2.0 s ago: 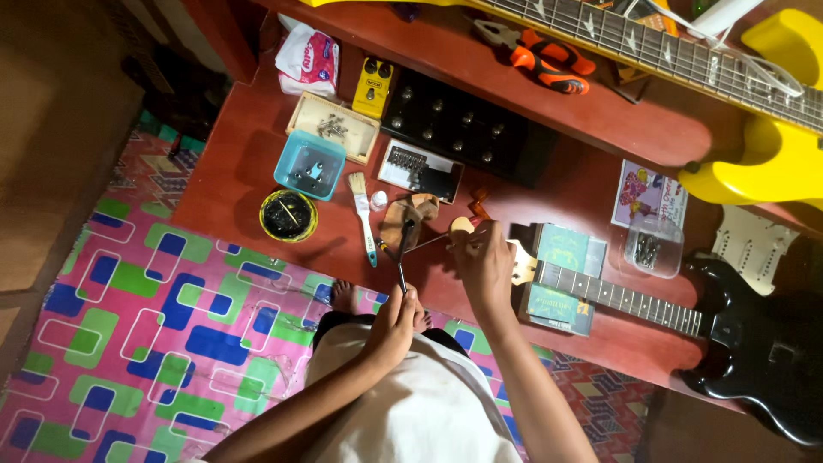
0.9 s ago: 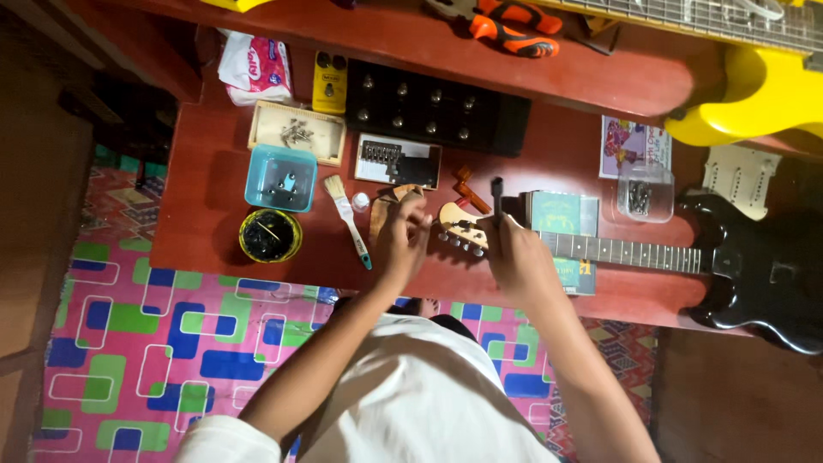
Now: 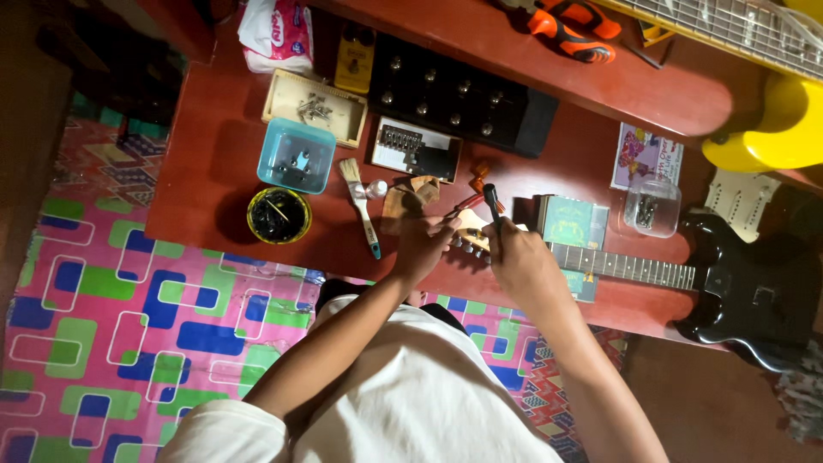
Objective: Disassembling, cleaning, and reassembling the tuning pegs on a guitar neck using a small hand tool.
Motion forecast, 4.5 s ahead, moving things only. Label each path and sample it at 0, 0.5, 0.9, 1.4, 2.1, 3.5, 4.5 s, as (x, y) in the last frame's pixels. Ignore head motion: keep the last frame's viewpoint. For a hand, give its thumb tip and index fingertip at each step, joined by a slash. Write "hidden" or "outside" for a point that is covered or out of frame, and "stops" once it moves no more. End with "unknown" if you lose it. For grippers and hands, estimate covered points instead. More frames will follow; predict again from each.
black Y-shaped socket wrench: (496, 220) (493, 224) (499, 223) (510, 239) (494, 235) (500, 223) (484, 249)
left hand: (458, 223)/(451, 226) (459, 222)/(453, 223) (451, 206)/(441, 218) (500, 213)/(480, 221) (479, 255)/(459, 242) (503, 208)/(482, 209) (474, 273)/(461, 278)
right hand: (492, 235)/(496, 244) (482, 237)/(490, 244) (496, 245)/(500, 242) (533, 233)/(525, 248) (540, 184)/(522, 208) (497, 238)/(495, 227) (494, 251)/(501, 240)

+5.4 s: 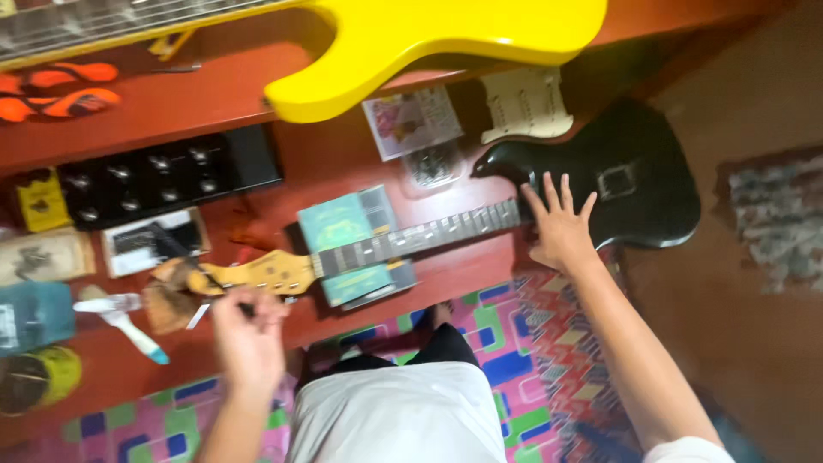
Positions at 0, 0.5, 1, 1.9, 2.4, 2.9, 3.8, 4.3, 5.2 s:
black Y-shaped socket wrench: (212, 280) (216, 276) (227, 288) (168, 292) (136, 314) (174, 312) (166, 309) (194, 308) (158, 391)
guitar neck with tuning pegs: (366, 252) (390, 245) (380, 250) (367, 252) stops
left hand: (242, 293)/(247, 300) (239, 281)/(251, 288) (238, 286)/(257, 283) (156, 258)/(162, 272) (154, 327)/(163, 326) (244, 323)/(253, 323) (182, 293)/(193, 315) (234, 311)/(264, 308) (197, 390)/(226, 392)
right hand: (537, 247)/(525, 186) (561, 209)/(522, 181) (480, 249)/(466, 205) (225, 288)/(227, 278) (197, 294)/(199, 289) (157, 302)/(122, 223) (210, 251)/(200, 251) (175, 261)/(181, 261) (229, 292)/(229, 294)

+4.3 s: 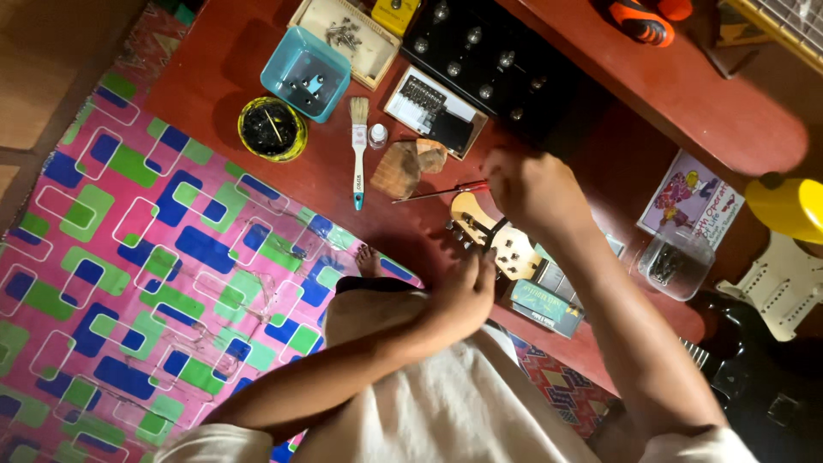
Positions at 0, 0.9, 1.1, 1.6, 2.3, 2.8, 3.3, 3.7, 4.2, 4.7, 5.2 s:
black Y-shaped socket wrench: (491, 237) (383, 249) (397, 241) (419, 214) (432, 200) (419, 197) (406, 195) hidden hidden hidden hidden
guitar neck with tuning pegs: (572, 288) (572, 288) (572, 288) (572, 288) (572, 288) (572, 288) (583, 294) (606, 304) (619, 311) (615, 312) (612, 307)
left hand: (494, 256)/(493, 263) (392, 268)/(405, 289) (405, 258)/(415, 281) (425, 235)/(421, 240) (442, 229)/(423, 227) (432, 237)/(438, 203) (470, 222)/(465, 217) (473, 227)/(476, 224) (491, 214)/(470, 207) (474, 225)/(469, 217) (475, 223)/(486, 221)
right hand: (496, 177)/(492, 176) (466, 216)/(466, 217) (468, 220)/(467, 208) (460, 227)/(473, 208) (459, 216)/(478, 198) (455, 224)/(464, 192) (490, 255)/(495, 232) (493, 251)/(502, 232) (490, 255)/(496, 235) (485, 248)/(489, 232) (473, 235)/(480, 228)

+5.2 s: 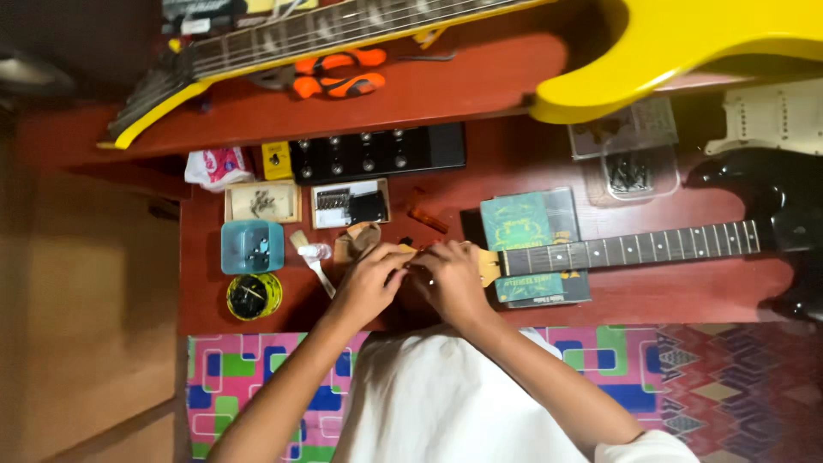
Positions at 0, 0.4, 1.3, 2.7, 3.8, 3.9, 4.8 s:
left hand: (405, 269)/(414, 261) (412, 271)/(401, 266) (413, 270)/(401, 266) (410, 269)/(411, 261) (401, 275)/(402, 262) (400, 273)/(402, 262) (387, 260)/(381, 253)
right hand: (416, 278)/(416, 269) (428, 287)/(433, 271) (440, 286)/(437, 267) (418, 287)/(417, 267) (404, 281)/(404, 260) (402, 284)/(403, 258) (387, 264)/(388, 250)

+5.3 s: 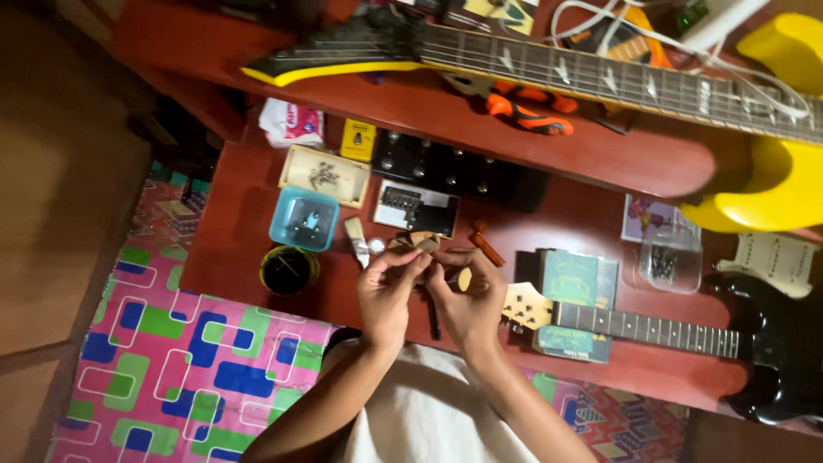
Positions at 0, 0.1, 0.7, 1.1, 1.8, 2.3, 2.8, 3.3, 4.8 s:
guitar neck with tuning pegs: (598, 322) (598, 322) (598, 322) (598, 322) (598, 322) (598, 322) (595, 318) (570, 305) (575, 320)
small metal tuner nuts and washers: (431, 253) (410, 242) (346, 226) (281, 210) hidden hidden hidden hidden hidden
left hand: (428, 257)/(422, 253) (407, 246)/(401, 243) (340, 236)/(342, 217) (280, 223)/(286, 203) (251, 236)/(269, 226) (298, 244)/(320, 238) (605, 369)/(618, 364) (656, 349)/(688, 327) (701, 375)/(705, 350)
right hand: (432, 262)/(436, 251) (412, 257)/(415, 244) (338, 234)/(341, 224) (271, 215)/(271, 205) (313, 217)/(315, 228) (322, 245)/(332, 228) (604, 361)/(614, 330) (726, 422)/(768, 370) (732, 397)/(747, 396)

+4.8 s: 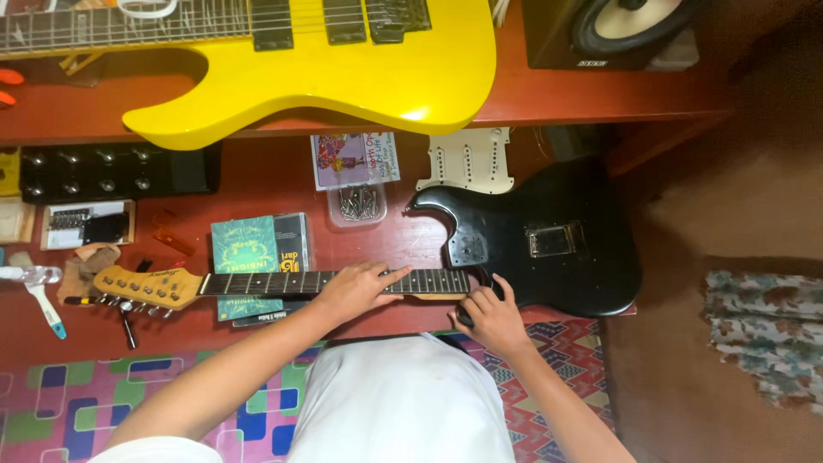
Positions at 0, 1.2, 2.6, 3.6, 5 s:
guitar neck with tuning pegs: (283, 284) (314, 256) (344, 256) stops
red-handled screwdriver: (115, 282) (115, 282) (115, 282) (99, 297) (88, 291)
left hand: (398, 299)/(405, 273) (424, 255)/(416, 241) (242, 383)/(245, 380) (88, 321)/(90, 314) (86, 314)/(78, 314)
right hand: (453, 311)/(465, 305) (453, 268)/(455, 254) (205, 350)/(208, 336) (110, 294)/(118, 294) (91, 287)/(96, 292)

